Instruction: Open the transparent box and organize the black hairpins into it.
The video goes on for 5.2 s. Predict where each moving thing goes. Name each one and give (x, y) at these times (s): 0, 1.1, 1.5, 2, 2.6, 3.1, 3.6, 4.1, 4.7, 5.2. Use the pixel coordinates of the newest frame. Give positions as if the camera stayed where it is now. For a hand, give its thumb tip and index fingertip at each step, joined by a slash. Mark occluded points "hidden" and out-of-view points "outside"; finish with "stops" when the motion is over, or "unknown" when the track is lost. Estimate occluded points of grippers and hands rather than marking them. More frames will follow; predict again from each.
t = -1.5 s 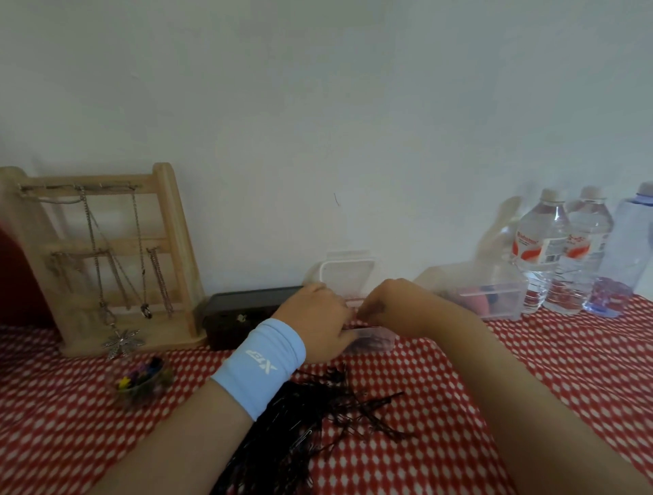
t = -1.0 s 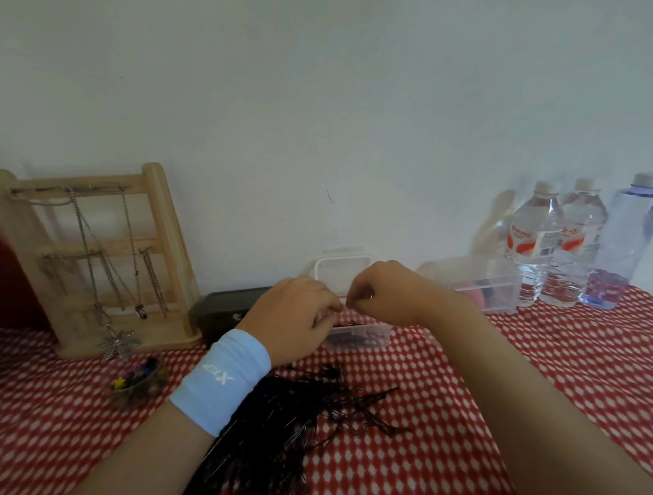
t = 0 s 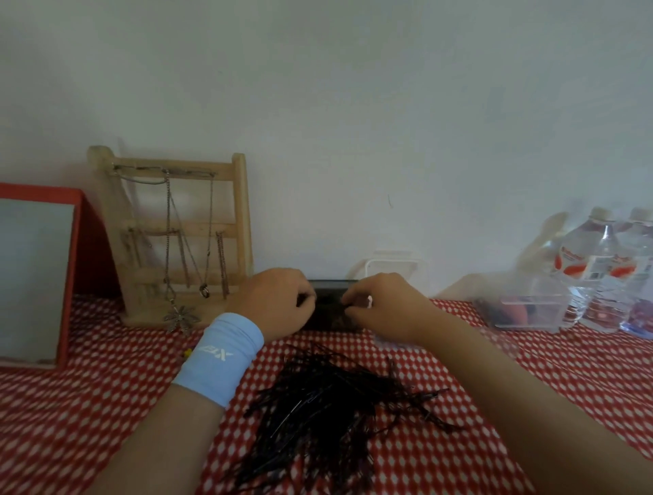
pile of loose black hairpins: (321, 408) (329, 421) (329, 425) (329, 430) (324, 424) (312, 434) (314, 429) (327, 423) stops
left hand: (313, 293)/(319, 296) (374, 378)/(382, 356) (382, 381)/(384, 366) (400, 406)/(393, 379) (365, 407)/(359, 369) (361, 402)/(356, 347) (364, 379)/(355, 338) (331, 322)/(338, 305) (335, 328)/(347, 306) (335, 326)/(352, 303)
right hand: (348, 309)/(340, 300) (408, 427)/(400, 378) (423, 414)/(394, 364) (411, 397)/(403, 378) (383, 411)/(347, 358) (362, 386)/(347, 367) (361, 369)/(353, 366) (358, 347)/(371, 362) (357, 341)/(346, 354) (345, 340)/(345, 356)

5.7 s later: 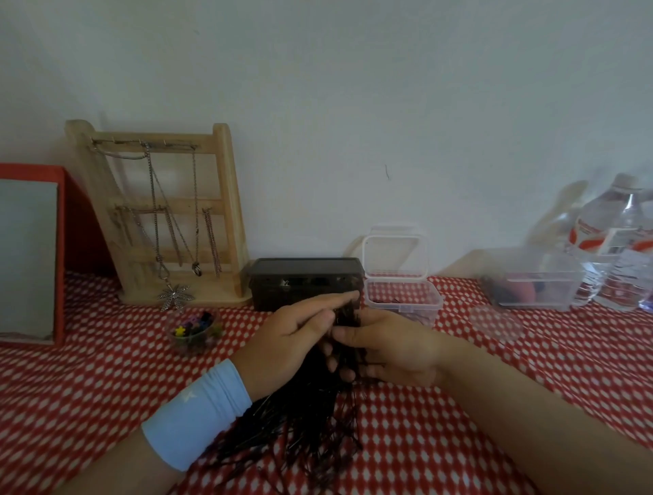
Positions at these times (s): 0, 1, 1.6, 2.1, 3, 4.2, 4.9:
bunch of black hairpins: (347, 337) (361, 281) (353, 284) (382, 270) (403, 259) (409, 316) hidden
left hand: (332, 309)/(353, 290) (361, 327)/(360, 310) (356, 318)/(364, 319) (345, 351)/(354, 346) (391, 255)/(411, 237) (396, 301)/(403, 290) (359, 375)/(347, 344)
right hand: (328, 333)/(323, 340) (350, 277)/(346, 273) (345, 282)/(338, 280) (371, 261)/(366, 257) (401, 264)/(388, 262) (423, 273)/(396, 279) (370, 363)/(356, 352)

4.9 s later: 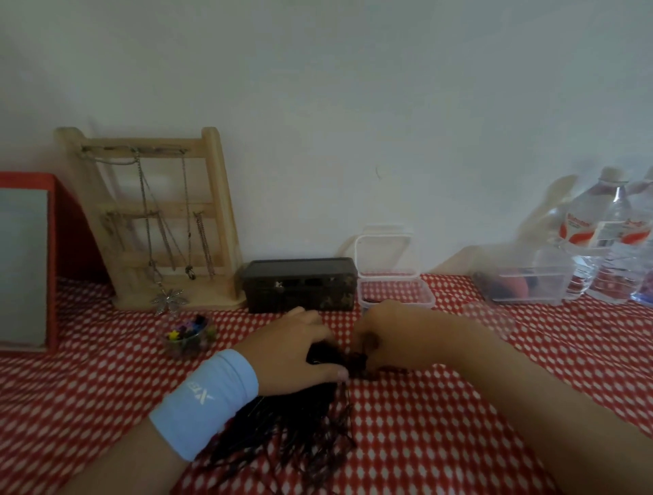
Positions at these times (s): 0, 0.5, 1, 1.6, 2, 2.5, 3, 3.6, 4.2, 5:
bunch of black hairpins: hidden hidden hidden hidden (337, 338) (343, 328) (348, 329) (351, 325) (346, 333) (358, 323)
left hand: (352, 374)/(342, 343) (320, 387)/(321, 320) (318, 365)/(310, 332) (311, 352)/(309, 335) (315, 356)/(311, 340) (304, 329)/(315, 316) (293, 300)/(307, 276) (337, 288)/(350, 288) (332, 289)/(341, 273) (334, 287)/(353, 280)
right hand: (364, 361)/(351, 350) (344, 363)/(334, 337) (327, 369)/(301, 333) (337, 358)/(303, 345) (338, 339)/(332, 342) (331, 336)/(338, 335) (326, 313)/(319, 318) (359, 292)/(324, 317) (323, 316)/(324, 329) (334, 305)/(335, 312)

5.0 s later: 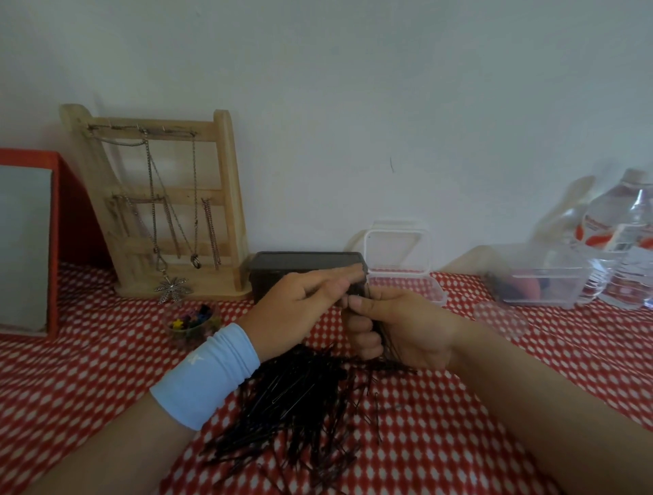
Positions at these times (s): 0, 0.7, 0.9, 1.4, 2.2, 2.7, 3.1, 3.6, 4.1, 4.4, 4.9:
bunch of black hairpins: (371, 318) (379, 273) (379, 274) (381, 270) (411, 282) (414, 310) (414, 310) hidden hidden hidden hidden
left hand: (347, 281)/(366, 274) (337, 268)/(379, 292) (340, 270)/(382, 301) (343, 271)/(378, 305) (381, 256)/(391, 237) (412, 317)/(408, 303) (413, 315)/(412, 295) (405, 291)/(409, 277) (402, 320)/(412, 289) (381, 291)/(390, 278) (324, 350)/(324, 345)
right hand: (345, 300)/(346, 307) (367, 274)/(359, 264) (362, 275)/(356, 271) (366, 268)/(355, 268) (405, 292)/(392, 267) (437, 287)/(422, 290) (427, 282)/(421, 275) (414, 282)/(408, 275) (435, 268)/(440, 269) (404, 288)/(403, 290) (338, 381)/(328, 363)

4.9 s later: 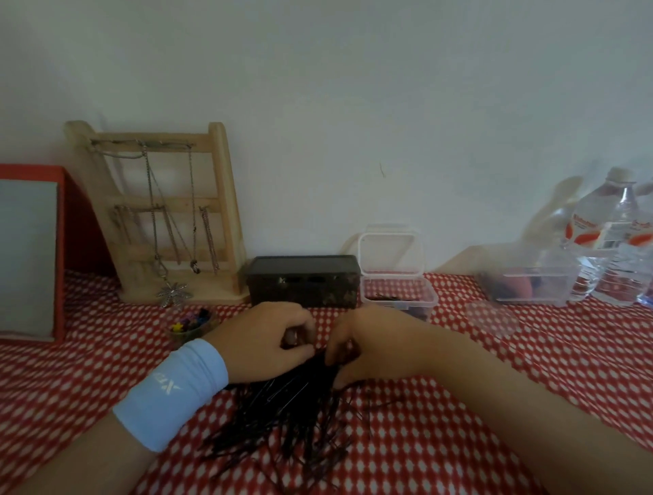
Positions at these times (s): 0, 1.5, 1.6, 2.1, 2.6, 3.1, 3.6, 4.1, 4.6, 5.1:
pile of loose black hairpins: (291, 403) (291, 400) (289, 402) (308, 399) (293, 402) (310, 384) (328, 386) (334, 379) (308, 391) (305, 388)
left hand: (317, 349)/(317, 344) (314, 365)/(285, 330) (317, 367)/(300, 328) (331, 442)/(308, 334) (268, 459)/(267, 330) (305, 403)/(315, 347) (340, 467)/(330, 338) (352, 393)/(362, 326) (333, 366)/(331, 359) (307, 355)/(308, 353)
right hand: (330, 379)/(321, 362) (384, 392)/(356, 332) (388, 386)/(356, 337) (374, 428)/(353, 350) (323, 427)/(313, 335) (331, 396)/(324, 333) (368, 398)/(353, 325) (366, 392)/(353, 361) (338, 389)/(316, 363) (321, 368)/(314, 350)

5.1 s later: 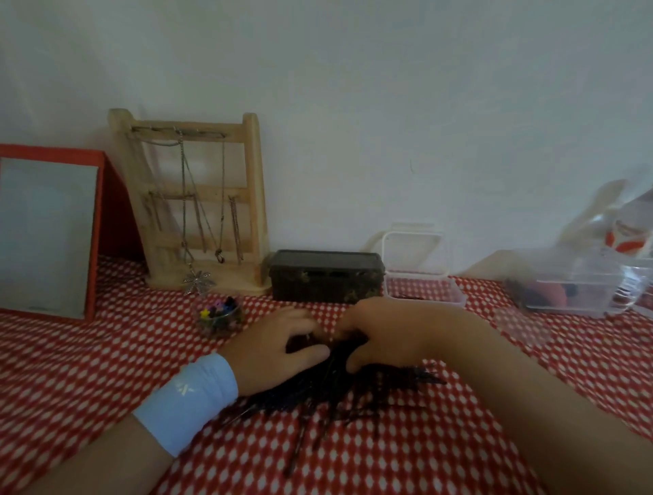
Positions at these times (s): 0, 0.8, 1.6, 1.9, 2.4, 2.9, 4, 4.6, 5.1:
bunch of black hairpins: hidden (357, 318) (373, 308) (378, 295) (398, 271) (412, 248) (408, 218) (414, 244) (413, 295)
left hand: (329, 347)/(329, 347) (311, 287)/(316, 286) (334, 316)/(339, 332) (347, 272)/(361, 244) (386, 230)/(406, 229) (374, 211)/(398, 224) (368, 220)/(402, 247) (400, 223)/(413, 199) (392, 246)/(410, 240)
right hand: (342, 362)/(335, 345) (351, 317)/(340, 320) (354, 298)/(349, 303) (356, 282)/(352, 291) (380, 256)/(380, 259) (398, 244)/(394, 233) (401, 212)/(393, 207) (396, 240)/(390, 243) (412, 281)/(396, 261)

